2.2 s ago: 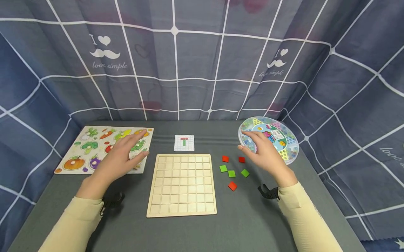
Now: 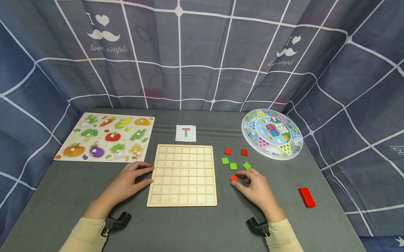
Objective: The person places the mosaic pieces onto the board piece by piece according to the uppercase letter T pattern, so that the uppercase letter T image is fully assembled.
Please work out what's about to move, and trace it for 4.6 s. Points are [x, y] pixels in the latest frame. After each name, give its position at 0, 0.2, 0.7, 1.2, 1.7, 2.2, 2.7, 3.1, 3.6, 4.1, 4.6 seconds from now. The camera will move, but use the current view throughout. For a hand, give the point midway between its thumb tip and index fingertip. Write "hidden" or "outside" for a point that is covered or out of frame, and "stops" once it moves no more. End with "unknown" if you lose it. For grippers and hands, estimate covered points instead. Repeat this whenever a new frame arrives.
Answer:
red square mosaic tile: [234, 178] [234, 179] [234, 178] [215, 159] [187, 153] [178, 157] stops
right hand: [233, 181] [233, 182] [234, 180] [214, 161] [185, 155] [176, 159] [173, 159] [184, 149] [213, 145] [226, 149] [227, 152]

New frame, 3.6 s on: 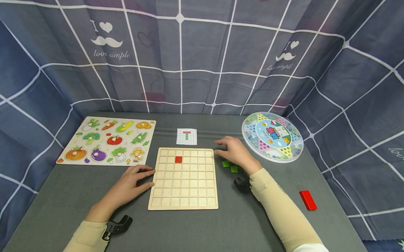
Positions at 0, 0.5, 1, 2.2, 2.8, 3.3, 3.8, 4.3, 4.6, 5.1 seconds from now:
red square mosaic tile: [228, 154] [228, 154] [228, 154] [220, 149] [188, 158] stops
right hand: [213, 148] [227, 152] [227, 154] [217, 150] [187, 159] [184, 162] [184, 161] [200, 152] [217, 149] [238, 150]

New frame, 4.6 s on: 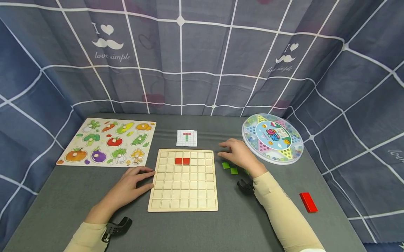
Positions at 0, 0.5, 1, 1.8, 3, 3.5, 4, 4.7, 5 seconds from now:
red square mosaic tile: [245, 157] [245, 156] [245, 156] [245, 156] [194, 160] stops
right hand: [217, 150] [238, 151] [243, 156] [244, 157] [193, 160] [191, 162] [190, 161] [215, 156] [221, 158]

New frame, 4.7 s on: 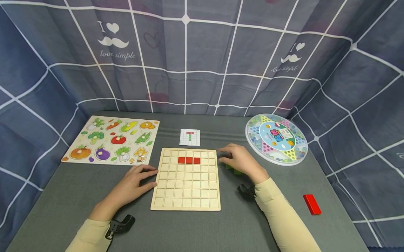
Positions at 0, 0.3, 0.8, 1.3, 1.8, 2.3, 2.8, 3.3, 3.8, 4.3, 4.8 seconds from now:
green square mosaic tile: [228, 166] [228, 166] [229, 165] [228, 165] [228, 163] [212, 161] [192, 166] [188, 168] stops
right hand: [218, 156] [225, 158] [227, 163] [226, 166] [226, 165] [210, 163] [190, 168] [186, 171] [186, 170] [192, 167] [212, 163]

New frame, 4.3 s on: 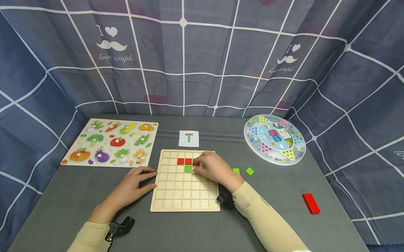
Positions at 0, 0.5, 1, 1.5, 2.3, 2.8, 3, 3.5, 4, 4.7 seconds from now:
green square mosaic tile: [237, 171] [237, 171] [237, 171] [236, 171] [225, 168] [196, 172] [190, 174] [187, 176] stops
right hand: [191, 168] [211, 163] [231, 168] [235, 173] [225, 170] [195, 175] [189, 177] [186, 180] [188, 178] [233, 165]

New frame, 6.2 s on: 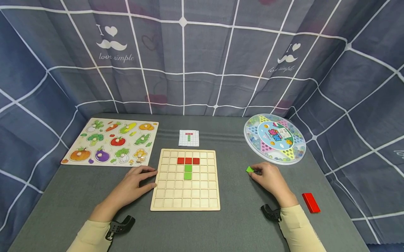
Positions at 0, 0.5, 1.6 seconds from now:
green square mosaic tile: [249, 170] [247, 167] [191, 180]
right hand: [250, 172] [246, 170] [189, 183]

